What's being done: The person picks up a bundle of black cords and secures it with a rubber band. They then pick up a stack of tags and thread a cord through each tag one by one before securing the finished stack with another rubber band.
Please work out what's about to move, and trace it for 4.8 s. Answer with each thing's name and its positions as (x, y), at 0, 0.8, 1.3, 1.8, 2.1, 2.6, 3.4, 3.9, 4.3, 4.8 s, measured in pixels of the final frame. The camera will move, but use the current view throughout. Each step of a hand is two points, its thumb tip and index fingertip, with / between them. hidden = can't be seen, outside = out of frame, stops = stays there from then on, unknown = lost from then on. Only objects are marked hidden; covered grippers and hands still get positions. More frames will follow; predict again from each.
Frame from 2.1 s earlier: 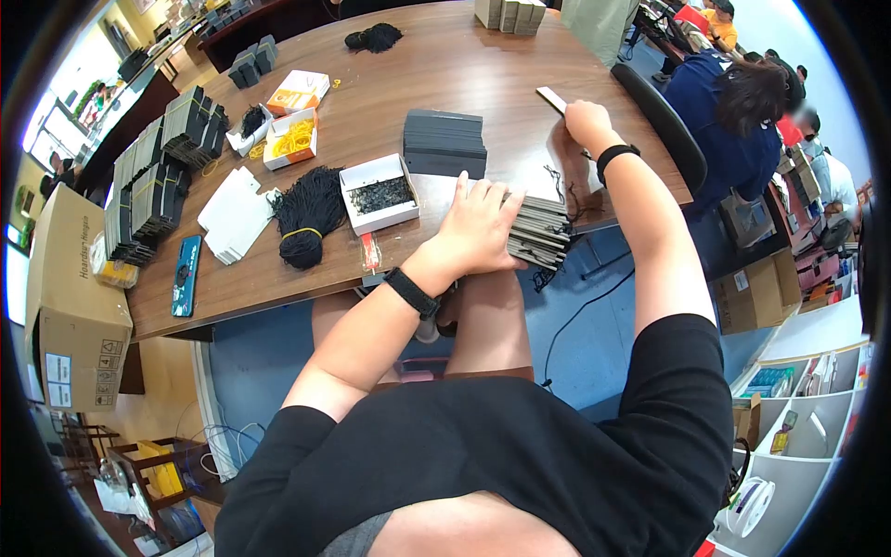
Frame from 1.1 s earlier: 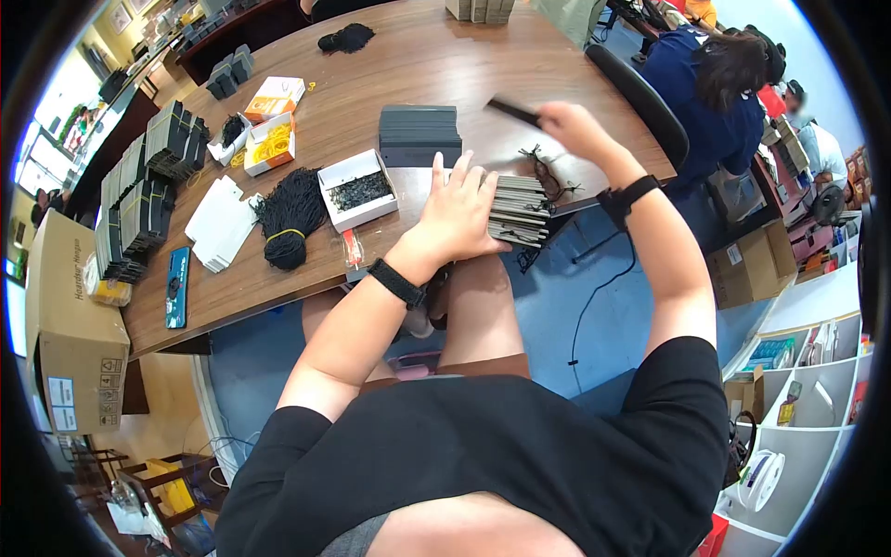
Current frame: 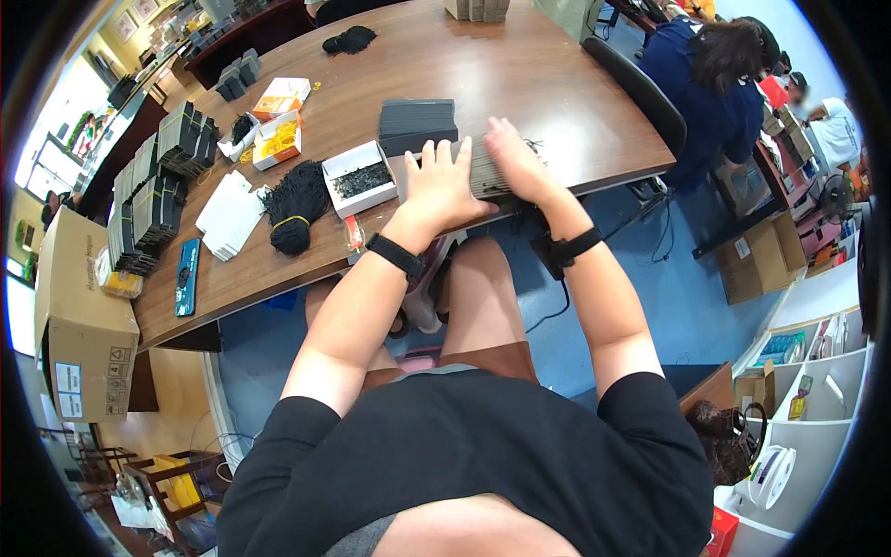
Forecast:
right hand: (491, 134)/(491, 126) (494, 166)/(482, 147) (567, 127)/(572, 127) (538, 157)/(538, 151) (508, 216)/(517, 164) (516, 116)/(484, 113) (527, 114)/(490, 106) (491, 116)/(471, 111) (477, 136)/(475, 136) (475, 134)/(463, 142)

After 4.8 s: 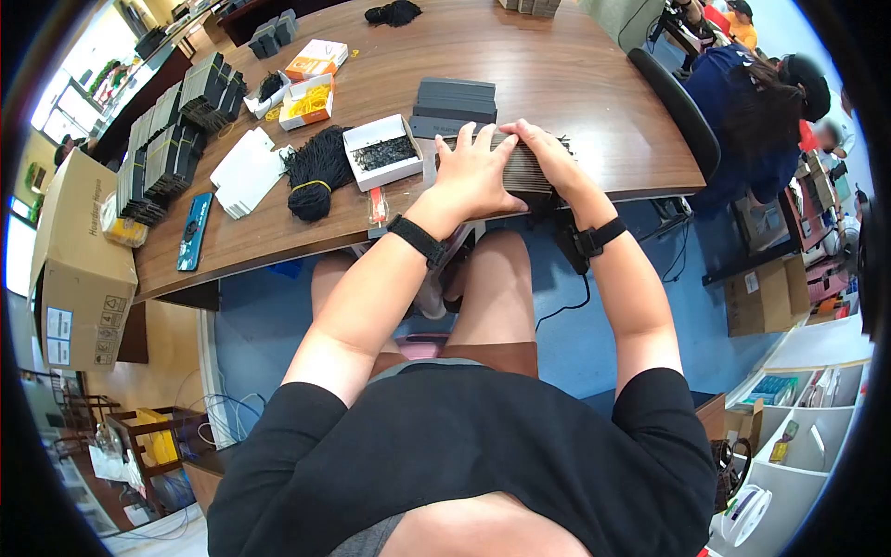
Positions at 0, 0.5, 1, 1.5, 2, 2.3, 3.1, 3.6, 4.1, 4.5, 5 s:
stack of gray tags with black cords: (521, 166) (526, 159) (527, 162) (444, 111) (247, 288) (241, 308) (270, 304) (284, 294) (243, 306) (174, 317) (220, 288)
left hand: (519, 207)/(510, 135) (522, 204)/(510, 131) (518, 208)/(514, 136) (449, 192)/(431, 67) (273, 348)/(225, 263) (277, 351)/(212, 292) (302, 359)/(250, 277) (318, 348)/(249, 268) (270, 354)/(226, 287) (198, 357)/(171, 306) (222, 345)/(221, 264)
right hand: (518, 123)/(503, 130) (556, 113)/(524, 106) (590, 108)/(551, 105) (480, 164)/outside (322, 310)/(294, 240) (295, 359)/(232, 256) (317, 275)/(276, 264) (347, 305)/(337, 237) (288, 326)/(282, 304) (307, 200)/(310, 174) (310, 95)/(305, 95)

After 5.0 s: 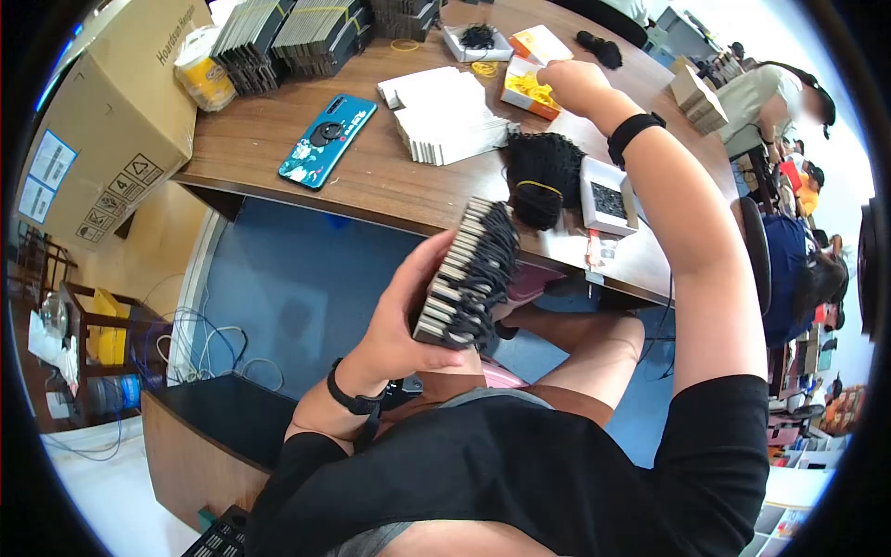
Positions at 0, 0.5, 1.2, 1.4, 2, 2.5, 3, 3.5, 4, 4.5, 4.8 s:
stack of gray tags with black cords: (466, 274) (484, 263) (520, 272) (564, 277) (591, 287) (590, 289) (584, 307) (606, 386) (589, 356) (593, 323) (579, 310)
yellow rubber band: hidden hidden (653, 220) (673, 330) (615, 309) (673, 346) (618, 311) (598, 337) (684, 441) (652, 381) (620, 366)
left hand: (468, 368)/(445, 229) (482, 355)/(470, 224) (540, 332)/(498, 237) (585, 324)/(538, 230) (595, 326)/(577, 259) (587, 334)/(581, 261) (565, 359)/(583, 285) (574, 426)/(625, 358) (578, 415)/(585, 323) (593, 383)/(570, 286) (582, 358)/(559, 278)
right hand: (558, 90)/(548, 84) (546, 90)/(546, 85) (689, 219)/(686, 225) (691, 331)/(679, 295) (588, 338)/(642, 270) (639, 355)/(700, 297) (662, 294)/(669, 280) (652, 278)/(664, 279) (725, 476)/(713, 473) (756, 383)/(726, 275) (600, 395)/(673, 293)

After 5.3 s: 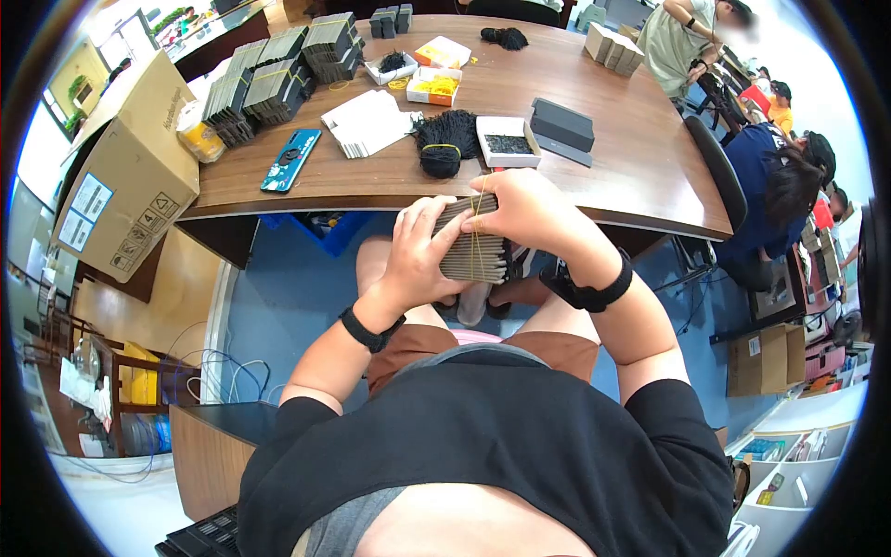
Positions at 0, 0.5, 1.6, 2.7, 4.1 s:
stack of gray tags with black cords: (473, 241) (491, 234) (453, 201) (464, 206) (463, 210)
yellow rubber band: (476, 237) (480, 238) (451, 184) (463, 188) (465, 194)
left hand: (471, 276)/(466, 212) (498, 278)/(471, 206) (394, 181)/(462, 176) (391, 183)/(472, 174) (397, 191)/(470, 177)
right hand: (470, 231)/(480, 190) (504, 155)/(496, 185) (482, 219)/(485, 208) (514, 201)/(517, 188) (545, 173)/(550, 166)

